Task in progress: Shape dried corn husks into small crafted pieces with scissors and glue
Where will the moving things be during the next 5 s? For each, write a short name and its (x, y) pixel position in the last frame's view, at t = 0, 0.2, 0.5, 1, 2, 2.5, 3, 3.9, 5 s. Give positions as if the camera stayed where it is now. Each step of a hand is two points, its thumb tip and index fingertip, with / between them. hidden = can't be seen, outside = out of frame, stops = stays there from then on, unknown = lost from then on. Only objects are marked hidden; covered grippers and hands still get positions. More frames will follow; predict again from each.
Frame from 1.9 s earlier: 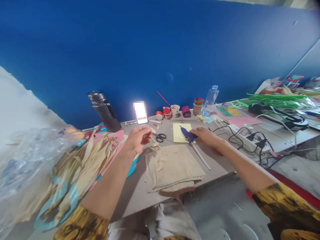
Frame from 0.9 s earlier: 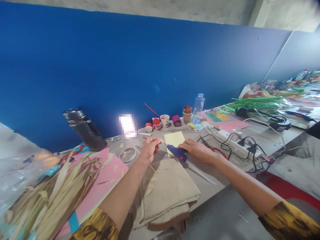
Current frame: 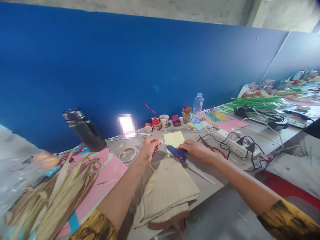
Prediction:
small corn husk petal: (162, 143) (162, 142) (162, 143) (162, 143) (146, 144) (139, 157) (141, 156) (146, 158) (140, 153)
corn husk flower piece: hidden hidden hidden hidden hidden hidden hidden (136, 165) (133, 153)
left hand: (163, 142)/(161, 143) (162, 141)/(160, 142) (163, 142)/(161, 142) (163, 142)/(161, 143) (148, 145)/(147, 146) (139, 160)/(139, 164) (139, 158)/(140, 163) (134, 167)/(137, 168) (134, 158)/(134, 158)
right hand: (186, 151)/(178, 150) (185, 150)/(179, 150) (185, 151)/(179, 151) (186, 151)/(179, 151) (193, 153)/(185, 148) (142, 157)/(145, 160) (142, 160)/(147, 161) (147, 159)/(148, 161) (139, 154)/(144, 156)

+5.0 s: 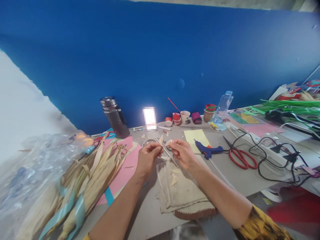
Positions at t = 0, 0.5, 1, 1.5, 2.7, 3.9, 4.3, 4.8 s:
corn husk flower piece: (161, 142) (163, 145) (164, 147) (164, 148) (164, 148) (164, 148) (165, 149) (163, 147)
right hand: (169, 144)/(172, 147) (168, 144)/(171, 149) (168, 145)/(170, 150) (167, 146)/(169, 150) (165, 150)/(165, 150) stops

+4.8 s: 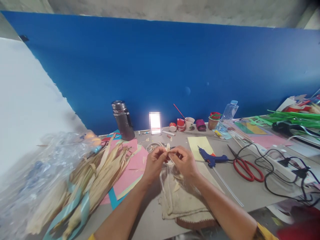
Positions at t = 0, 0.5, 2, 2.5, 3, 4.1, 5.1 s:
left hand: (168, 152)/(167, 156) (169, 152)/(169, 155) (169, 153)/(167, 155) (170, 153)/(168, 157) (170, 155)/(170, 156) (171, 155)/(168, 157) (174, 160)/(171, 160)
right hand: (171, 154)/(169, 157) (172, 154)/(170, 157) (172, 154)/(168, 156) (172, 154)/(170, 157) (172, 154)/(171, 155) (170, 153)/(172, 156) (174, 160)/(175, 158)

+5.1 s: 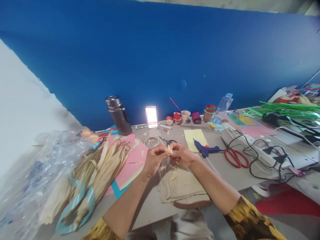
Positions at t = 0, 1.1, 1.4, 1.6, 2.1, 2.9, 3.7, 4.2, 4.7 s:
corn husk flower piece: (169, 151) (168, 151) (166, 149) (165, 148) (167, 148) (166, 147) (166, 146) (153, 140) (153, 140)
left hand: (171, 154)/(168, 154) (171, 154)/(167, 155) (170, 152)/(168, 153) (169, 151)/(168, 152) (170, 151)/(167, 153) (168, 151)/(166, 153) (168, 149)/(165, 154) (155, 143)/(154, 145) (156, 143)/(154, 142)
right hand: (170, 154)/(172, 152) (170, 154)/(171, 153) (169, 153)/(171, 152) (168, 152)/(170, 153) (168, 150)/(169, 150) (168, 150)/(168, 150) (168, 149)/(168, 149) (168, 149)/(166, 150) (172, 147)/(169, 147)

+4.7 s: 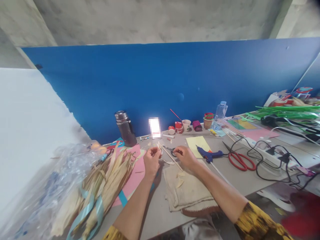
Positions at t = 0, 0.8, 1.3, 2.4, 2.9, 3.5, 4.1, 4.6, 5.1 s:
cut corn husk piece: (181, 175) (174, 164) (173, 148) (169, 154) (171, 154) (170, 151) (173, 158) (171, 156) (173, 160)
left hand: (160, 149)/(158, 149) (162, 152)/(160, 153) (162, 153)/(159, 152) (170, 154)/(168, 147) (172, 155)/(169, 158) (162, 149)/(163, 152) (173, 158)/(168, 162) (171, 157)/(169, 160) (176, 163)/(171, 167)
right hand: (176, 153)/(173, 154) (174, 164)/(172, 162) (176, 149)/(177, 153) (172, 152)/(176, 158) (171, 152)/(175, 158) (173, 149)/(176, 156) (175, 155)/(179, 155) (171, 158)/(173, 161) (173, 166)/(175, 166)

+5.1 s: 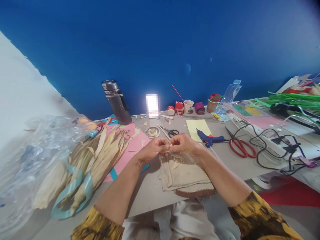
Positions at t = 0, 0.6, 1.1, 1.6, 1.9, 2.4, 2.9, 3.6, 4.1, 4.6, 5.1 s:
cut corn husk piece: (170, 143) (170, 142) (165, 136) (160, 131) (155, 134) (152, 133) (152, 134) (159, 135) (162, 137) (161, 133) (161, 132)
left hand: (173, 146)/(168, 149) (171, 142)/(166, 145) (169, 137)/(166, 139) (160, 131)/(158, 134) (158, 132)/(152, 135) (154, 129)/(149, 135) (154, 129)/(149, 136) (162, 134)/(158, 140) (162, 132)/(159, 138) (163, 132)/(159, 138) (165, 135)/(161, 137)
right hand: (169, 149)/(171, 149) (169, 144)/(173, 145) (167, 138)/(171, 140) (175, 134)/(179, 133) (167, 127)/(172, 131) (155, 110)/(160, 112) unknown

